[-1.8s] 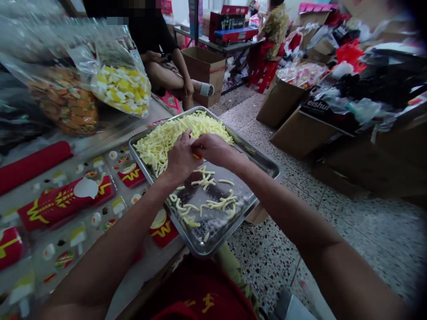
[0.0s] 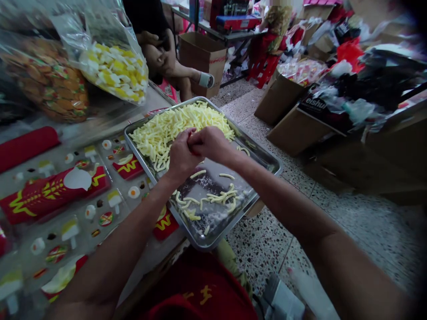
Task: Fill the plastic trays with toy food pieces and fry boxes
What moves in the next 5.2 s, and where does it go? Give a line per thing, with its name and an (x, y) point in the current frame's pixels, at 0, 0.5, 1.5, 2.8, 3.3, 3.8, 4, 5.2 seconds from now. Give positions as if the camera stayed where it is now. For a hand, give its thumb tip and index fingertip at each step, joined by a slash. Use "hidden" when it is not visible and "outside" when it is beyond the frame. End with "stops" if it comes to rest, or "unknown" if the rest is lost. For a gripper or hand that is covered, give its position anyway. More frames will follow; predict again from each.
red fry box with yellow W: (193, 142) (174, 143) (179, 164) outside outside outside stops
red fry box with yellow W: hidden hidden hidden hidden hidden (62, 192) (62, 186) (138, 167)
stack of nested red fry boxes: (47, 195) (47, 195) (47, 195) (47, 195) (47, 195) (47, 195) (25, 201) (34, 199)
left hand: (202, 153)/(196, 130) (188, 153)/(173, 125) (187, 176)/(178, 146) outside outside (7, 283)/outside (75, 199)/(64, 171) (152, 175)/(130, 140)
right hand: (199, 145)/(195, 146) (233, 152)/(232, 150) (213, 172)/(212, 173) unknown

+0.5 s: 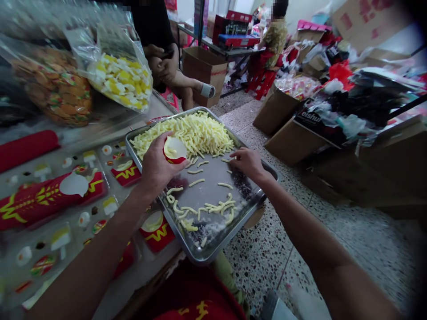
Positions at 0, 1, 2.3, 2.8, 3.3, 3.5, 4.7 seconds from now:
red fry box with yellow W: (175, 151) (178, 172) outside outside outside stops
red fry box with yellow W: hidden hidden hidden hidden (58, 197) (58, 191) (138, 174)
stack of nested red fry boxes: (43, 199) (43, 199) (43, 199) (43, 199) (43, 199) (18, 206) (28, 204)
left hand: (188, 161)/(175, 134) (187, 184)/(179, 154) outside outside outside (71, 204)/(62, 175) (152, 182)/(132, 147)
right hand: (232, 161)/(231, 159) (212, 180)/(211, 181) unknown

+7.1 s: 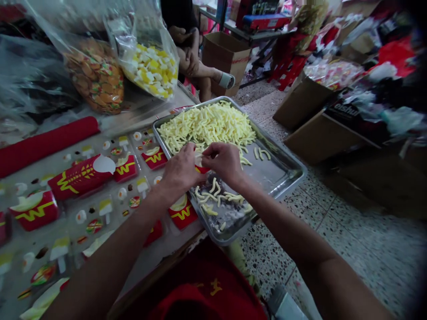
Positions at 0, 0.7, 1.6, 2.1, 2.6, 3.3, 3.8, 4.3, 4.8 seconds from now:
red fry box with yellow W: (201, 165) (200, 157) (202, 176) (222, 154) (199, 153) (183, 156) (205, 168) (225, 190) (226, 169)
left hand: (204, 175)/(197, 151) (211, 166)/(197, 139) (208, 187)/(204, 155) (232, 161)/(226, 136) (209, 162)/(194, 132) (198, 167)/(182, 136) (213, 181)/(205, 147) (228, 202)/(225, 169) (233, 180)/(220, 154)
right hand: (206, 158)/(204, 155) (236, 194)/(234, 191) (220, 170)/(221, 171) (225, 154)/(223, 149) (247, 189)/(241, 192) (236, 169)/(224, 167) (230, 175)/(225, 175) (242, 188)/(241, 185) (228, 169)/(221, 164)

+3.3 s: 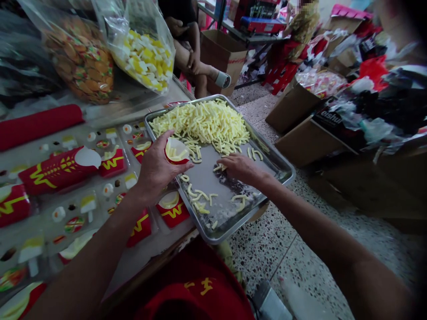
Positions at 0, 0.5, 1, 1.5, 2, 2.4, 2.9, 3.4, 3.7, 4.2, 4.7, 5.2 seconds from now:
red fry box with yellow W: (177, 152) (199, 166) (218, 189) (219, 168) (211, 165) (210, 167) (128, 214) outside outside outside hidden hidden
red fry box with yellow W: hidden hidden hidden hidden hidden hidden hidden hidden hidden (83, 167) (102, 154) (160, 165)
stack of nested red fry boxes: (60, 171) (60, 171) (60, 171) (60, 171) (60, 171) (60, 171) (60, 171) (60, 171) (60, 171) (54, 178) (77, 166) (59, 173)
left hand: (191, 165)/(176, 132) (206, 179)/(199, 144) (220, 201)/(219, 167) (226, 179)/(214, 152) (217, 174)/(209, 150) (215, 179)/(203, 148) (162, 203)/(128, 172) outside outside (32, 216)/(11, 185) (92, 169)/(85, 145) (166, 172)/(162, 143)
right hand: (229, 168)/(217, 166) (223, 174)/(218, 174) (234, 187)/(233, 184) (221, 168)/(215, 163) (226, 178)/(226, 172) (222, 160)/(221, 163) (143, 204)/(148, 210) outside outside (82, 162)/(95, 166) (107, 152)/(113, 154) (229, 156)/(226, 152)

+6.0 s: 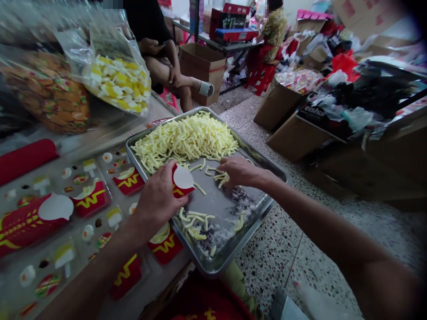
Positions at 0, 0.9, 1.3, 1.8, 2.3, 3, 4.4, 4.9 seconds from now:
red fry box with yellow W: (182, 182) (212, 162) (201, 153) (166, 168) (188, 181) (167, 176) (162, 207) (126, 218)
left hand: (186, 191)/(179, 161) (216, 171)/(212, 151) (211, 163)/(197, 138) (177, 180)/(161, 150) (190, 195)/(184, 168) (179, 184)/(163, 161) (167, 218)/(156, 191) (138, 227)/(109, 204)
right hand: (227, 184)/(221, 176) (217, 163)/(213, 166) (229, 175)/(231, 168) (205, 189)/(207, 186) (192, 172)/(193, 171) (206, 222)/(206, 226) (162, 211)/(162, 210) (129, 214)/(129, 210)

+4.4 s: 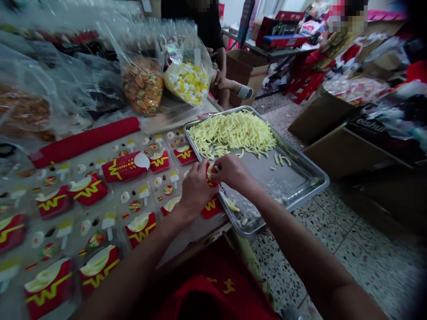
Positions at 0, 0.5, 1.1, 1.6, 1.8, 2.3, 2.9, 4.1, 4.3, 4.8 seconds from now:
red fry box with yellow W: (211, 174) (189, 174) (9, 308) outside outside outside hidden hidden hidden hidden
red fry box with yellow W: hidden hidden hidden hidden hidden hidden hidden (135, 160) (133, 165) (185, 161)
stack of nested red fry boxes: (126, 166) (126, 166) (126, 166) (126, 166) (126, 166) (126, 166) (124, 171) (116, 166) (110, 175) (138, 164)
red fry box with yellow W: (88, 188) (88, 188) (88, 188) (88, 188) (88, 188) (88, 188) (86, 193) (70, 192) (68, 191) hidden
left hand: (214, 184)/(209, 161) (194, 184)/(181, 161) (47, 299)/outside outside outside outside (67, 200)/(67, 193) (126, 185)/(109, 153) (148, 176)/(138, 147) (184, 172)/(182, 145)
right hand: (212, 177)/(211, 176) (191, 172)/(190, 170) (28, 305)/(13, 311) outside outside outside (134, 167)/(146, 170) (126, 166)/(135, 171) (129, 167)/(135, 173) (185, 165)/(188, 170)

